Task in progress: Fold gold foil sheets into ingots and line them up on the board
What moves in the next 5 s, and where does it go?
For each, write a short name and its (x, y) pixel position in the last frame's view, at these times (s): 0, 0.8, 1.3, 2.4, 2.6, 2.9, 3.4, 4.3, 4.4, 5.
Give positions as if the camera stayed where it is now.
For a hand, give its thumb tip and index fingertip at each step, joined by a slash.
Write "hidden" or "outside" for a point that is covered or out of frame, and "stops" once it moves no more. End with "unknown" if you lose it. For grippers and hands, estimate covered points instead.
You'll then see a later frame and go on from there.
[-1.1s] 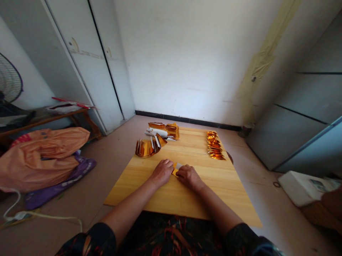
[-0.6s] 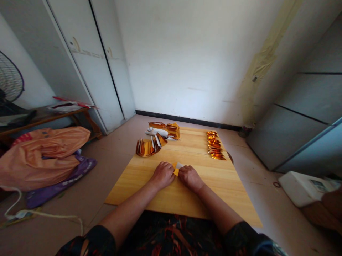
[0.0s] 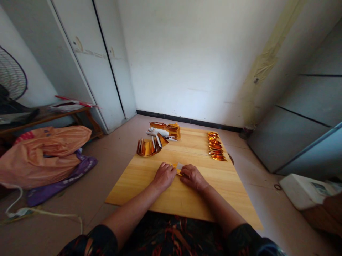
right hand: (181, 177)/(180, 176) (182, 169)/(183, 171) (182, 168)/(183, 169) (183, 169)/(183, 169) (187, 169)/(185, 169) (183, 170)/(183, 168) (177, 178)/(177, 179) (178, 179)/(178, 175) (178, 179)/(177, 176) (175, 179)/(174, 173)

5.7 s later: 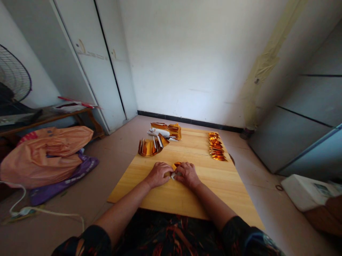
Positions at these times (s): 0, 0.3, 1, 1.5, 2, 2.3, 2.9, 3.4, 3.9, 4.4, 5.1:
left hand: (169, 177)/(174, 173) (171, 175)/(174, 173) (170, 177)/(172, 178) (172, 173)/(171, 176) (172, 173)/(171, 175) (172, 172)/(171, 174) (173, 173)/(173, 175) (174, 174)/(176, 162) (174, 175)/(177, 168) (176, 175)/(177, 170) (177, 175)/(179, 171)
right hand: (174, 178)/(175, 173) (175, 174)/(176, 173) (176, 174)/(175, 174) (178, 172)/(176, 171) (178, 174)/(177, 174) (178, 172)/(177, 173) (181, 173)/(178, 172) (179, 173)/(178, 174) (178, 173)/(177, 173) (179, 172)/(177, 170) (181, 176)/(177, 173)

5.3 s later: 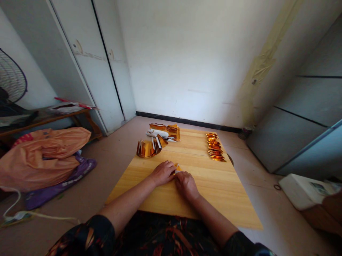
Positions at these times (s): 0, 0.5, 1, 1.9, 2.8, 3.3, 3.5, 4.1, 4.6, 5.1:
left hand: (176, 175)/(176, 173) (175, 174)/(175, 172) (171, 175)/(176, 170) (173, 173)/(173, 172) (170, 172)/(174, 172) (174, 169)/(174, 171) (174, 167)/(173, 169) (173, 165)/(176, 162) stops
right hand: (178, 179)/(176, 180) (179, 178)/(178, 180) (175, 180)/(175, 181) (179, 174)/(181, 173) (179, 171)/(181, 174) (181, 170)/(182, 172) (182, 169)/(183, 172) (184, 166)/(185, 168) stops

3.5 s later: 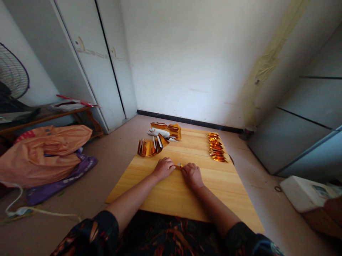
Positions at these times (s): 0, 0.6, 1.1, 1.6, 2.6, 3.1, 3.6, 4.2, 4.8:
left hand: (174, 167)/(174, 168) (173, 165)/(177, 161) (173, 165)/(175, 162) (173, 165)/(175, 163) (174, 165)/(176, 163) (174, 165)/(177, 164) (170, 165)/(175, 163) stops
right hand: (183, 169)/(183, 172) (185, 166)/(186, 168) (185, 166)/(186, 167) (185, 166)/(186, 166) (188, 168)/(186, 168) (181, 164)/(180, 164) (182, 166)/(182, 165) (176, 165)/(176, 167) (172, 165)/(177, 163)

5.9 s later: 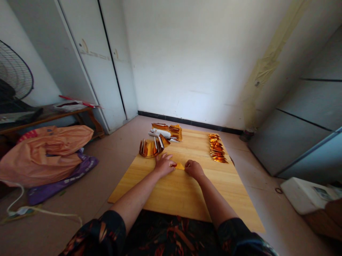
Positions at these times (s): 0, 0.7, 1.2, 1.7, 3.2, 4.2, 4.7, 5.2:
right hand: (188, 169)/(185, 168) (183, 166)/(182, 167) (182, 166)/(182, 168) (183, 167)/(183, 169) (181, 166)/(182, 167) (182, 164)/(182, 167) (183, 165)/(183, 167) (180, 166)/(180, 165)

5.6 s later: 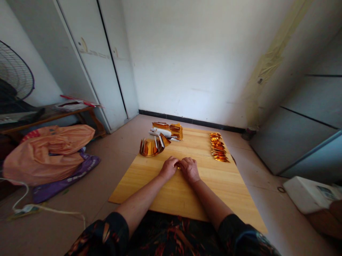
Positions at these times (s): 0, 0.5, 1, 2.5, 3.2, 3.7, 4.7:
gold foil sheet: (178, 165) (179, 165) (181, 164) (180, 161) (180, 161) (203, 159) (224, 163)
left hand: (176, 164)/(180, 164) (176, 164)/(180, 163) (175, 165)/(179, 162) (182, 164)/(176, 150) (185, 162)/(176, 151) (184, 168)/(178, 153) (183, 170)/(181, 156)
right hand: (180, 163)/(179, 165) (180, 163)/(180, 165) (185, 166)/(185, 166) (185, 163)/(186, 162) (188, 165)/(188, 169) (210, 164)/(210, 168) (230, 166)/(231, 171)

